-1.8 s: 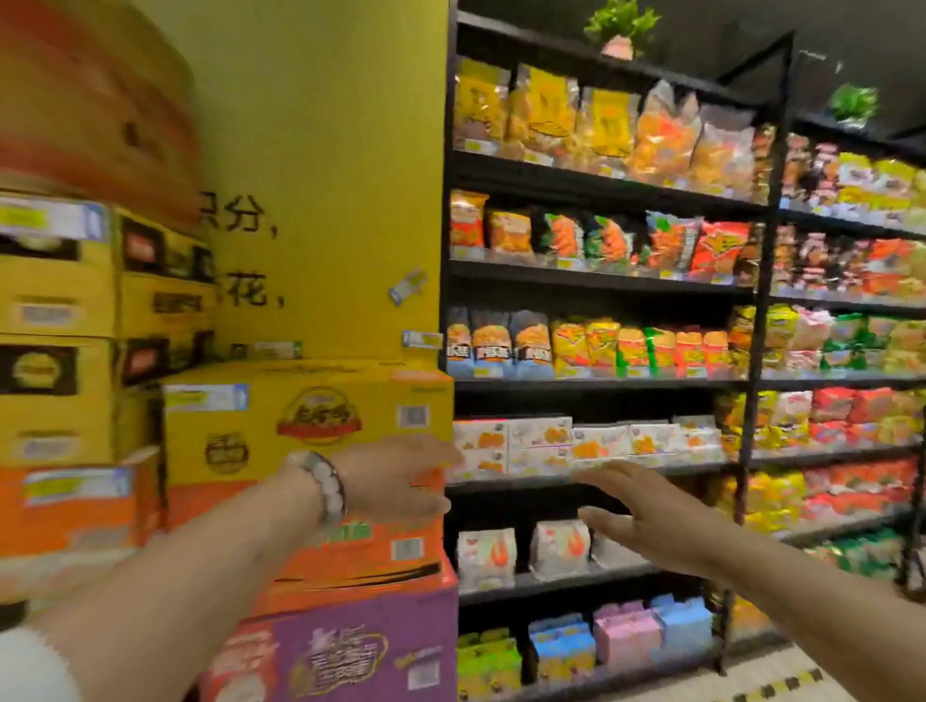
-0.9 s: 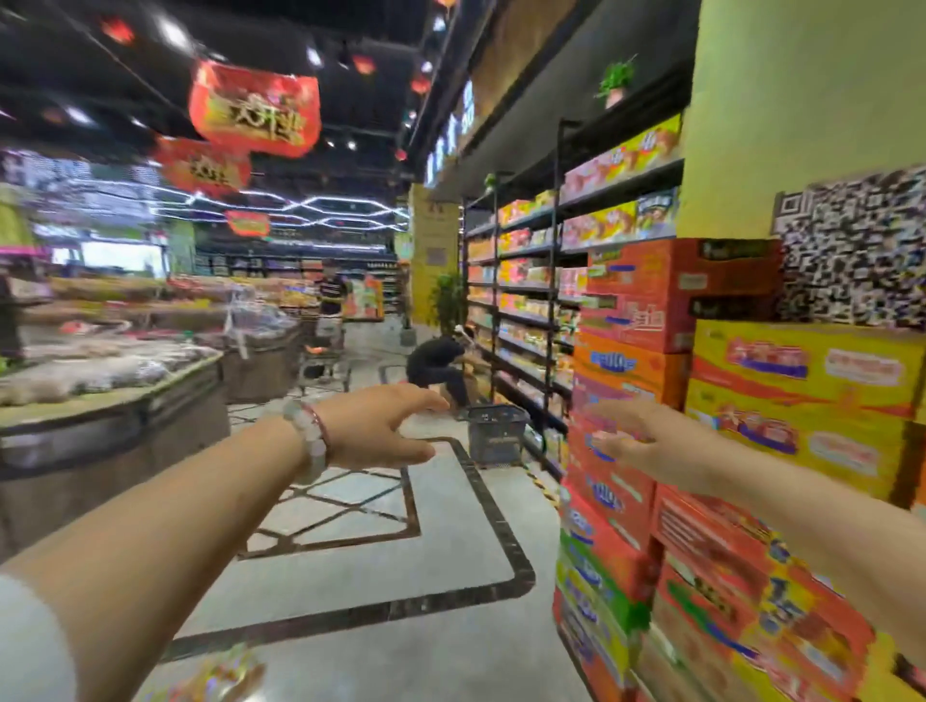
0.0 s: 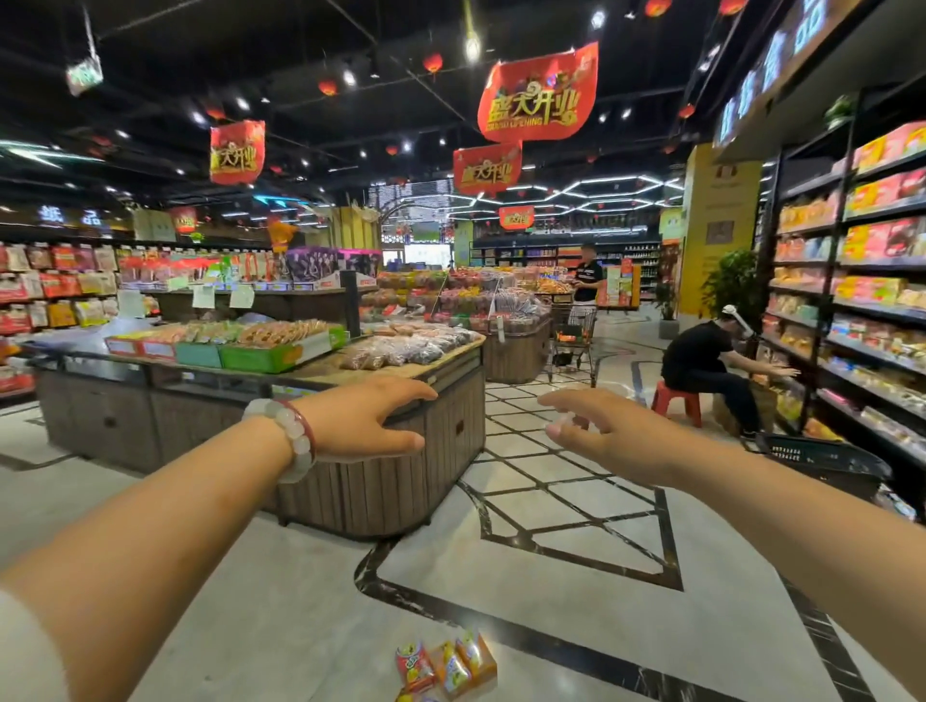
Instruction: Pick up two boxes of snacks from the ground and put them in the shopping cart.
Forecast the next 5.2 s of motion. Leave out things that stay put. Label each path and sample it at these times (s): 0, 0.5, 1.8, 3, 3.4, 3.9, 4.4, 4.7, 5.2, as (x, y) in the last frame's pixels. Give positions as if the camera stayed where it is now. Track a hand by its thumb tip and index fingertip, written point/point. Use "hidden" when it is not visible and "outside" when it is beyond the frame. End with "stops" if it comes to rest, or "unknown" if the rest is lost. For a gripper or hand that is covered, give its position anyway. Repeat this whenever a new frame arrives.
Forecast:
orange SpongeBob snack box: (450, 667) (450, 667) (450, 667) (446, 600) (455, 484) (496, 376) (646, 362) outside hidden
orange SpongeBob snack box: (476, 656) (476, 656) (476, 656) (472, 594) (482, 478) (525, 374) (675, 370) outside hidden
left hand: (430, 433)/(445, 386) (438, 442)/(442, 419) (428, 618)/(426, 611) (444, 596)/(433, 587) (455, 474)/(449, 475) (496, 370)/(500, 372) (646, 355)/(663, 354) (900, 388)/outside unknown
right hand: (539, 420)/(528, 390) (486, 436)/(479, 427) (469, 606)/(467, 603) (470, 589)/(477, 584) (481, 473)/(485, 469) (524, 371)/(529, 368) (678, 357)/(703, 354) outside unknown

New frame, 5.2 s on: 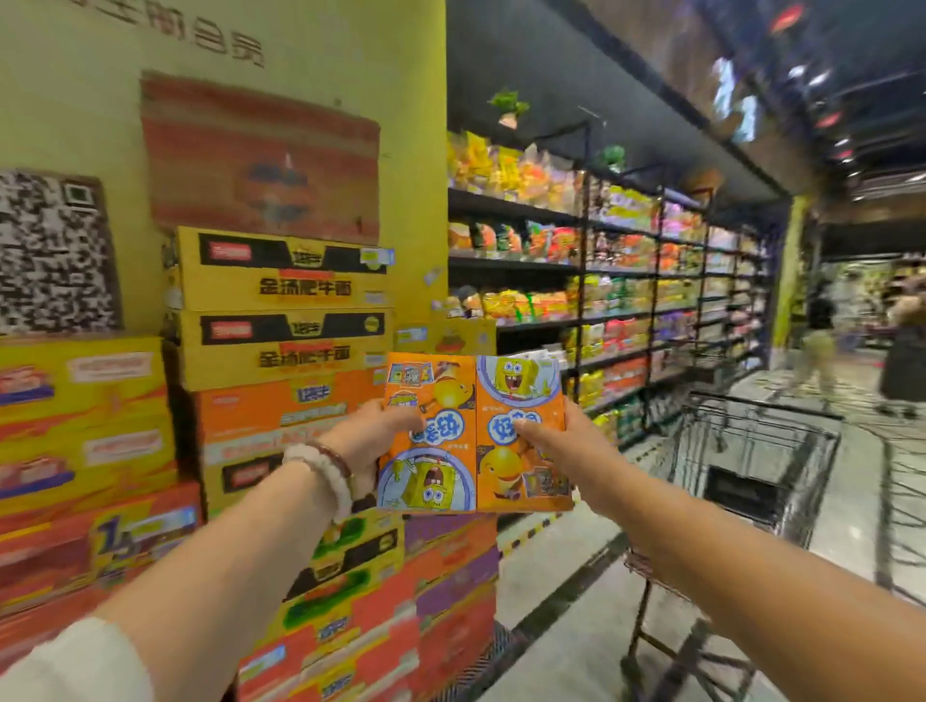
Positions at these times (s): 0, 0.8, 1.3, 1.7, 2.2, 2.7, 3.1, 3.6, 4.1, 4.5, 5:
orange SpongeBob snack box: (428, 433) (662, 386) (648, 375) (661, 398) (668, 475) (659, 523) (656, 527) (653, 518) (654, 455) (654, 455) hidden
orange SpongeBob snack box: (522, 433) (723, 398) (688, 383) (693, 408) (699, 482) (690, 539) (685, 542) (682, 541) (675, 482) hidden hidden
left hand: (448, 408)/(416, 402) (667, 384)/(666, 380) (654, 378)/(653, 375) (666, 406)/(670, 408) (673, 472)/(659, 483) (661, 522)/(651, 520) (663, 529)/(646, 519) (673, 527)/(663, 523) (677, 456)/(683, 451) (646, 380)/(649, 370) (565, 355)/(559, 342)
right hand: (513, 412)/(523, 394) (723, 393)/(733, 385) (693, 385)/(701, 382) (697, 413)/(705, 413) (696, 482)/(708, 490) (689, 533)/(709, 545) (685, 539)/(693, 544) (683, 538)/(697, 546) (686, 463)/(697, 463) (665, 382)/(667, 374) (591, 356)/(581, 345)

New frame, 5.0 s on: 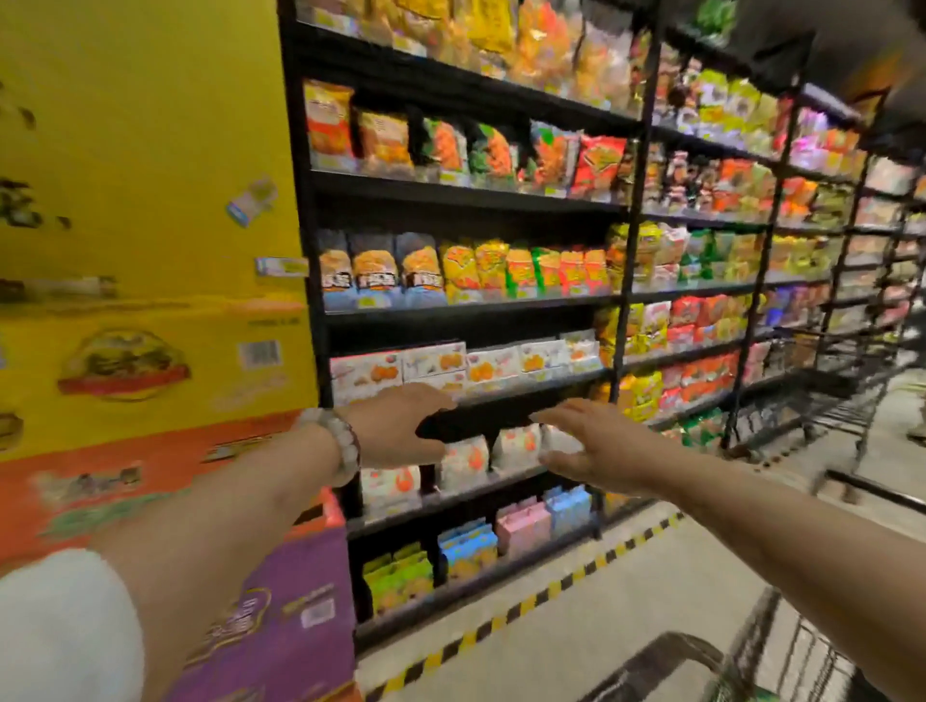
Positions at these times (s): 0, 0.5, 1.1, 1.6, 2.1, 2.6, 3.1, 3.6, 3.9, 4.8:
left hand: (441, 439)/(450, 388) outside unknown
right hand: (525, 454)/(514, 406) outside unknown

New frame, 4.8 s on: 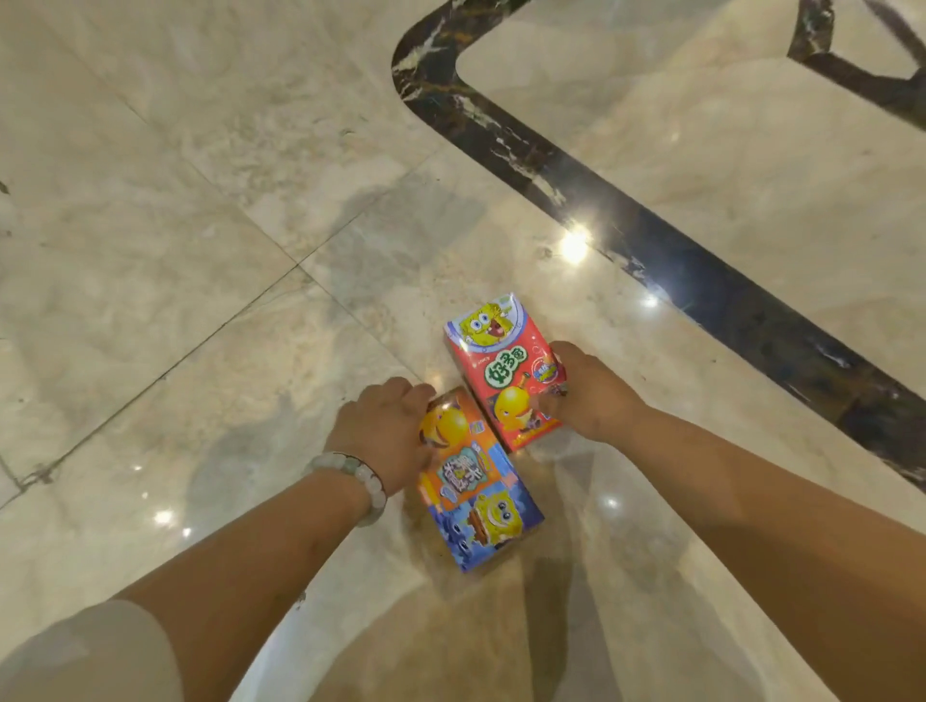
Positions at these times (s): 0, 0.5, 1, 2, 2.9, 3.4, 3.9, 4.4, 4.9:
red SpongeBob snack box: (506, 372) (535, 389) hidden hidden hidden hidden hidden hidden hidden
orange and blue SpongeBob snack box: (469, 476) (449, 423) hidden hidden hidden hidden hidden hidden hidden
left hand: (438, 441)/(425, 376) (452, 405)/(438, 398) unknown
right hand: (531, 402)/(544, 359) (525, 373)/(560, 369) unknown

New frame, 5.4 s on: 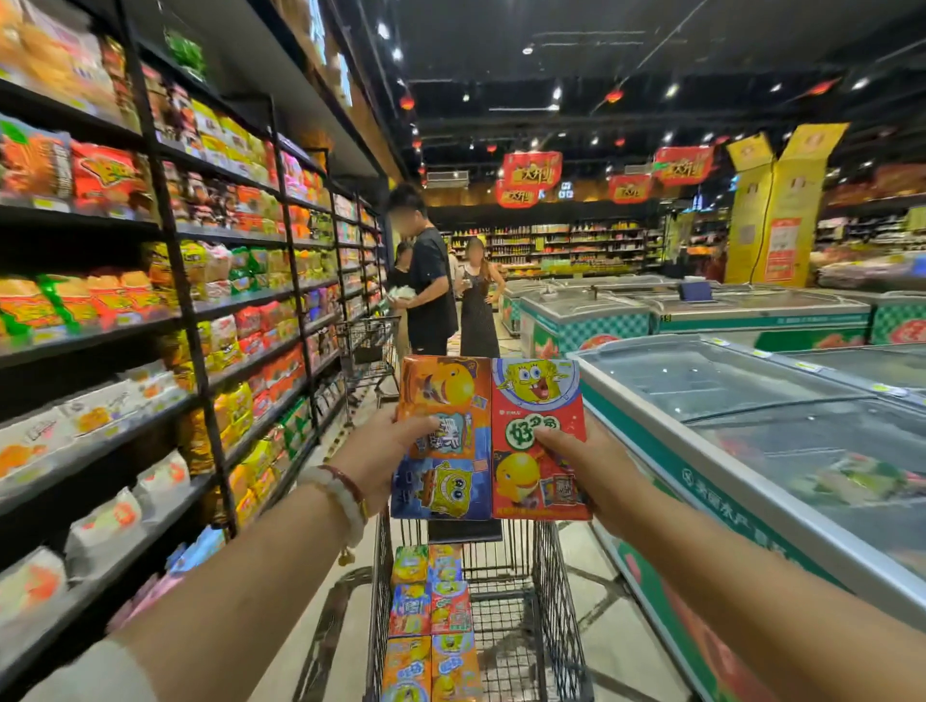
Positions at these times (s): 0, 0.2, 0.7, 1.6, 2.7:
red SpongeBob snack box: (538, 439) (522, 417) (476, 420) (453, 522) (440, 539)
orange and blue SpongeBob snack box: (443, 437) (446, 416) (423, 420) (417, 523) (408, 538)
left hand: (440, 414)/(444, 415) (444, 397)/(447, 399) (421, 412)/(419, 414) (414, 514)/(406, 522) (418, 530)/(406, 522)
right hand: (530, 428)/(532, 412) (514, 408)/(520, 396) (470, 415)/(488, 408) (452, 519)/(462, 516) (446, 530)/(448, 525)

